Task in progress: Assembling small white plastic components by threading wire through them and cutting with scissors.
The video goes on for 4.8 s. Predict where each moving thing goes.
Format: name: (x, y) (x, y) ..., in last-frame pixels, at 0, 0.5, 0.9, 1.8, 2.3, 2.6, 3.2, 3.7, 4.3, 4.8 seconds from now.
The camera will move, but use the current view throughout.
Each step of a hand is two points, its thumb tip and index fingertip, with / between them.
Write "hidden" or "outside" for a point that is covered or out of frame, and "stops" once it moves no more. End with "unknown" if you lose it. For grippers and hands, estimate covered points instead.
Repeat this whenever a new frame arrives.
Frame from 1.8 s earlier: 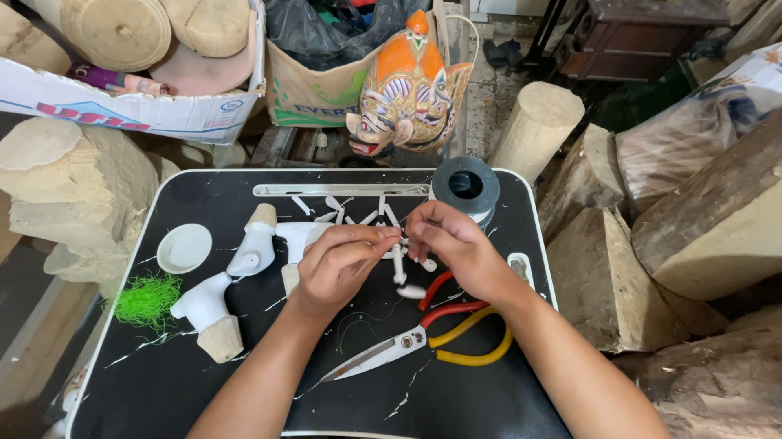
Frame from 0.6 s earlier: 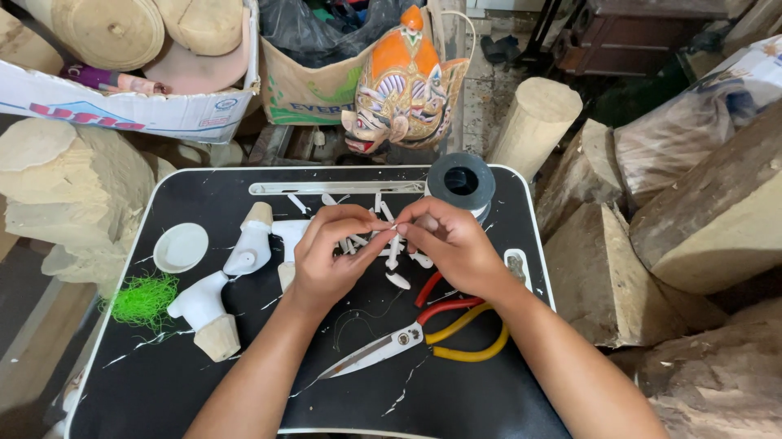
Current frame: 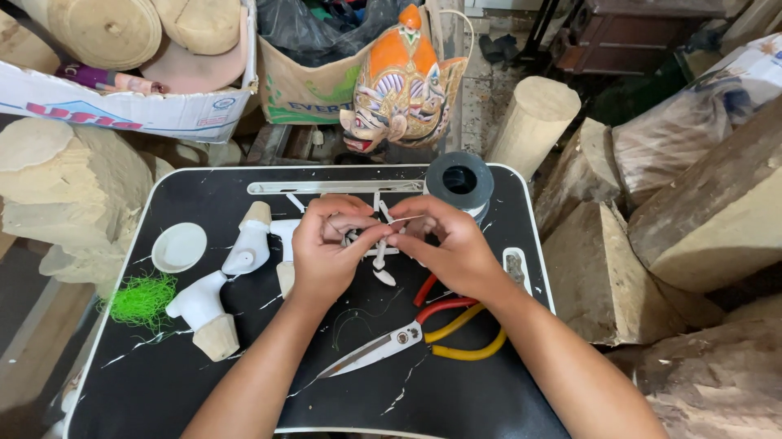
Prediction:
thin white wire: (401, 219) (403, 219) (405, 222) (411, 224) (406, 216) (397, 229) (387, 228) (377, 217) (398, 235) (381, 225)
small white jointed puppet arm: (380, 261) (384, 264) (397, 267) (411, 261) (405, 251) (399, 251) stops
left hand: (384, 226)/(358, 213) (390, 229)/(362, 211) (393, 234)/(363, 208) (399, 238)/(384, 217) (396, 237)/(394, 220) (392, 236)/(395, 230) (380, 227)/(383, 224) (388, 227)/(389, 218) (389, 227)/(373, 200) (391, 227)/(350, 195)
right hand: (395, 242)/(392, 221) (392, 242)/(389, 217) (395, 237)/(389, 219) (402, 227)/(397, 220) (401, 229)/(397, 219) (398, 233)/(398, 222) (394, 235)/(390, 230) (395, 237)/(390, 232) (397, 238)/(391, 227) (405, 228)/(393, 221)

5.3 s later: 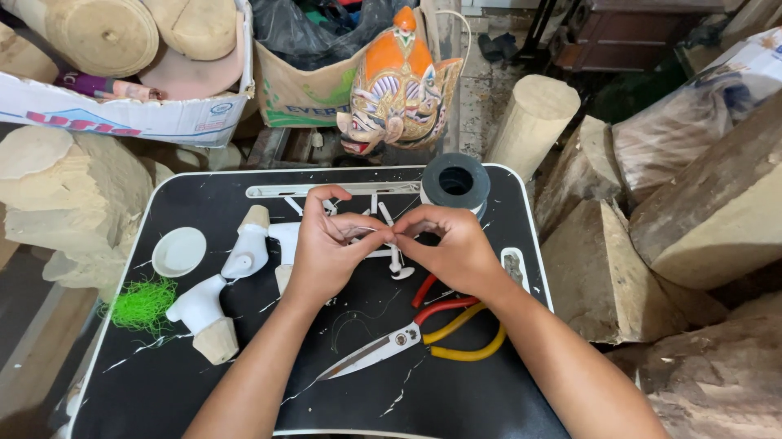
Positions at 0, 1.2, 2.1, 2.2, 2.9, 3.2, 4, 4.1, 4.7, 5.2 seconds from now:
thin white wire: (374, 229) (387, 233) (386, 229) (386, 229) (385, 230) (389, 233) (392, 237) (392, 233) (391, 233) (403, 233)
small white jointed puppet arm: (396, 261) (385, 262) (389, 266) (383, 264) (386, 259) (384, 261) (385, 264) (382, 261) stops
left hand: (390, 238)/(350, 200) (391, 239)/(351, 221) (387, 231)/(362, 242) (386, 231)/(362, 242) (385, 232)/(362, 248) (387, 233)/(365, 247) stops

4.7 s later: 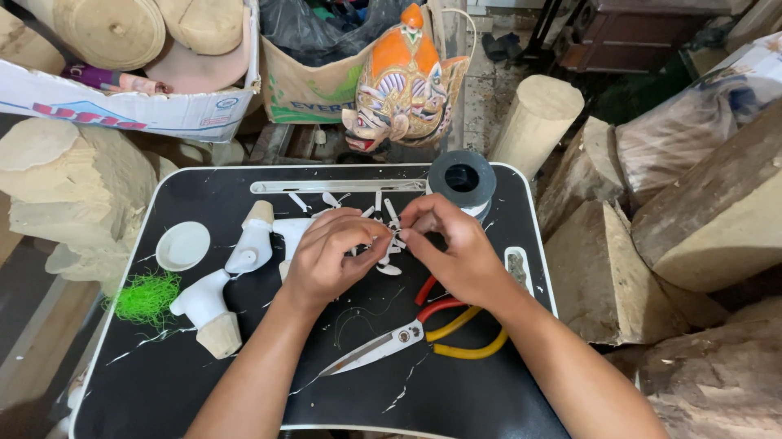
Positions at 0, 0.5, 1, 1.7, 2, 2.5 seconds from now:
thin white wire: (397, 230) (409, 231) (411, 215) (415, 218) (417, 217) (410, 213)
small white jointed puppet arm: (385, 257) (382, 258) (389, 242) (390, 244) (390, 240) (382, 248)
left hand: (391, 230)/(375, 241) (391, 229)/(374, 240) (382, 221)/(377, 221) (381, 218)/(384, 221) (380, 218)/(383, 221) (366, 224)/(368, 228)
right hand: (402, 236)/(400, 220) (402, 234)/(399, 216) (421, 212)/(413, 212) stops

